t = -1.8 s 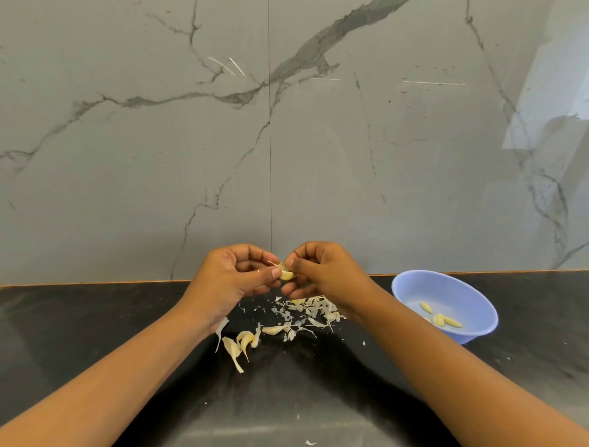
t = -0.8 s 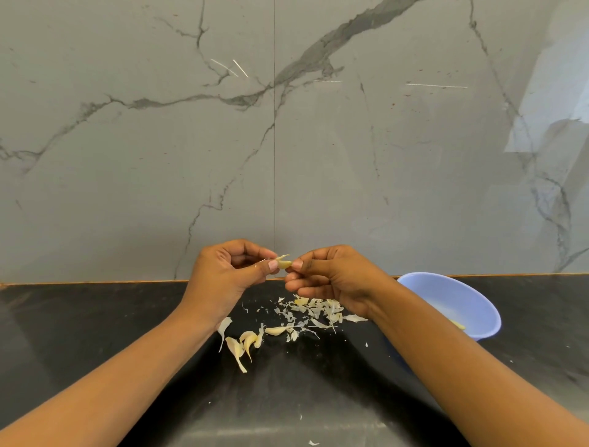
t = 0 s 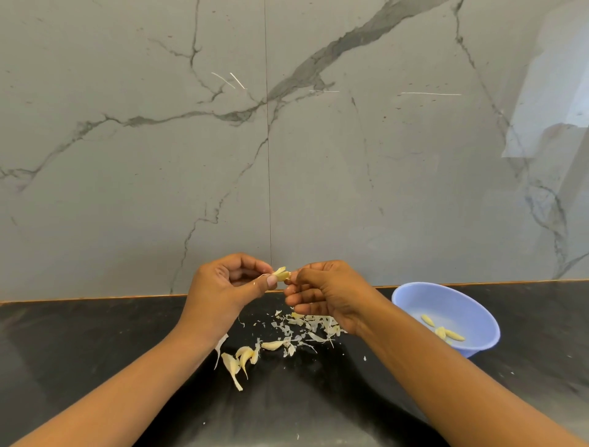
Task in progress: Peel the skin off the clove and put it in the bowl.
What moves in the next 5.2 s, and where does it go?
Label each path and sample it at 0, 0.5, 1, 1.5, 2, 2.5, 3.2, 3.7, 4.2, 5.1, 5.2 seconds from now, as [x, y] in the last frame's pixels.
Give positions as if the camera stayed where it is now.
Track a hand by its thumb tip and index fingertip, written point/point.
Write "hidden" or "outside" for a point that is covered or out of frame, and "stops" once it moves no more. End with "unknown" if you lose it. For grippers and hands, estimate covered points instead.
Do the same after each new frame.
left hand: [277, 278]/[271, 270] [280, 285]/[280, 278] [280, 280]/[276, 274] [272, 279]/[272, 272] [274, 284]/[276, 285] [265, 281]/[272, 286] [262, 267]/[265, 272] [266, 264]/[264, 266] [268, 272]/[274, 272] [264, 272]/[266, 272] [268, 271]/[268, 272]
right hand: [288, 277]/[283, 283] [288, 275]/[286, 279] [282, 283]/[283, 286] [293, 274]/[303, 270] [280, 280]/[283, 280] [276, 283]/[279, 280] [280, 285]/[280, 275] [281, 276]/[279, 278] [291, 272]/[289, 275] [299, 277]/[295, 281] [284, 275]/[282, 282]

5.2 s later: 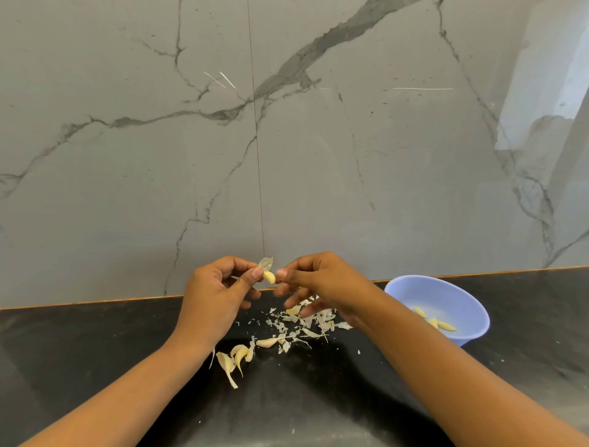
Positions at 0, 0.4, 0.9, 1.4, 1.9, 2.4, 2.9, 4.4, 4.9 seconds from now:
small pale garlic clove: [268, 276] [267, 275] [267, 273] [302, 255] [309, 255] [290, 264] [285, 272] [281, 275] [280, 277]
left hand: [261, 269]/[261, 270] [257, 269]/[262, 273] [258, 265]/[261, 274] [260, 255]/[266, 279] [296, 278]/[289, 236] [294, 270]/[288, 261] [280, 273]/[284, 273] [278, 275]/[280, 277] [280, 278]/[281, 278]
right hand: [277, 273]/[275, 280] [268, 279]/[271, 279] [269, 278]/[270, 277] [306, 255]/[303, 254] [312, 257]/[308, 252] [293, 266]/[291, 258] [286, 272]/[285, 266] [281, 276]/[281, 268] [281, 279]/[283, 273]

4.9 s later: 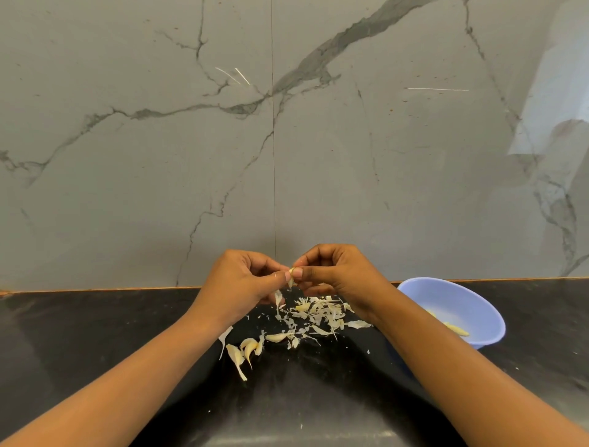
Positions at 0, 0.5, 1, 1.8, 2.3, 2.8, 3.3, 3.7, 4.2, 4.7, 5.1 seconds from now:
small pale garlic clove: [292, 273] [288, 279] [294, 271] [299, 263] [299, 259] [293, 263] [290, 262] [290, 277] [288, 287] [290, 281] [287, 282]
left hand: [291, 274]/[293, 274] [286, 275]/[288, 276] [288, 272]/[292, 271] [290, 266]/[288, 258] [291, 255]/[293, 247] [287, 260]/[290, 257] [282, 258]/[287, 256] [295, 279]/[291, 278] [286, 285]/[287, 286] [291, 280]/[288, 281] [281, 278]/[284, 279]
right hand: [293, 275]/[295, 269] [291, 278]/[293, 271] [296, 273]/[296, 266] [306, 265]/[308, 257] [303, 263]/[305, 252] [297, 263]/[298, 255] [296, 263]/[298, 254] [290, 274]/[292, 263] [286, 282]/[290, 271] [284, 281]/[291, 269] [289, 279]/[292, 270]

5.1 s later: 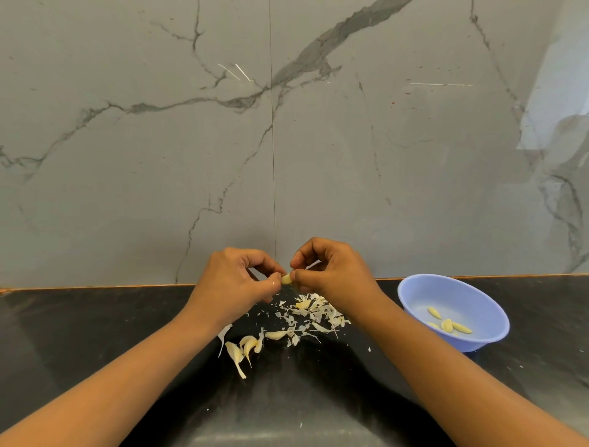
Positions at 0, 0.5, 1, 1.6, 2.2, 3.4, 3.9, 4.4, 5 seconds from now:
small pale garlic clove: [287, 278] [287, 269] [280, 271] [281, 271] [279, 269] [294, 262] [286, 261] [302, 258] [295, 272]
left hand: [280, 274]/[284, 276] [281, 266]/[282, 268] [276, 271]/[278, 270] [277, 274]/[279, 270] [275, 272]/[280, 271] [285, 275]/[292, 251] [278, 267]/[279, 266] [271, 272]/[286, 266] [292, 276]/[299, 263]
right hand: [289, 275]/[292, 266] [288, 265]/[292, 259] [282, 276]/[283, 266] [287, 274]/[287, 266] [276, 278]/[280, 267] [300, 269]/[288, 269] [295, 265]/[292, 252] [306, 261]/[304, 258] [297, 272]/[294, 274]

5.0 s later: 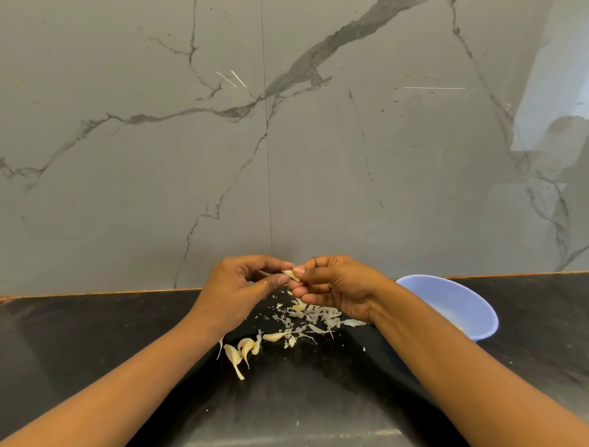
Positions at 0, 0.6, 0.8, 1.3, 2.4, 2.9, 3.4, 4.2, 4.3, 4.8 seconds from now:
small pale garlic clove: [291, 275] [281, 269] [280, 270] [284, 278] [413, 313] stops
garlic clove with papery skin: [272, 337] [272, 337] [272, 337] [272, 337] [273, 338] [282, 305] hidden hidden hidden hidden
pile of papery garlic skins: [310, 317] [310, 317] [310, 317] [310, 317] [310, 317] [310, 317] [310, 317] [291, 304] [304, 313] [313, 306]
left hand: [288, 279]/[295, 266] [274, 268]/[276, 272] [273, 266]/[275, 271] [279, 274]/[280, 277] [213, 281]/[224, 277] [249, 287]/[256, 279] [271, 310]/[280, 302] [260, 292]/[269, 289] stops
right hand: [292, 275]/[290, 277] [311, 254]/[306, 259] [322, 242]/[297, 262] [288, 277]/[285, 272] [262, 334]/[246, 329] [281, 302]/[283, 303] [300, 289]/[296, 287] [308, 316]/[297, 320] [306, 305]/[295, 306] [290, 307]/[283, 305]

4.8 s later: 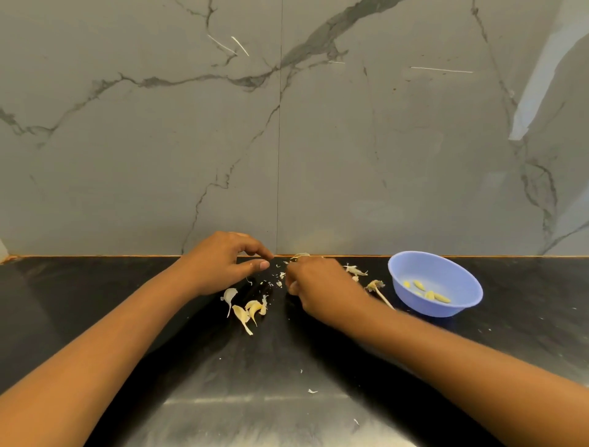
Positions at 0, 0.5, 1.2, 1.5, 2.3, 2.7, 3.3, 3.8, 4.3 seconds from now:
garlic clove with papery skin: hidden [289, 234] [287, 241] [289, 244] [284, 235] [288, 243] [292, 254] [290, 263] [291, 255]
pile of papery garlic skins: [322, 270] [333, 265] stops
left hand: [269, 262]/[275, 257] [289, 245]/[290, 232] [288, 246]/[287, 240] [289, 251]/[290, 245] [278, 240]/[285, 238] [284, 245]/[285, 247] [287, 251]/[288, 253] [286, 260]/[287, 260] [287, 256]/[289, 250]
right hand: [294, 275]/[287, 273] [294, 237]/[290, 232] [288, 236]/[287, 241] [292, 243]/[291, 247] [325, 249]/[337, 250] [336, 231]/[324, 235] [295, 244]/[295, 249] [291, 239]/[291, 246] [328, 241]/[317, 243]

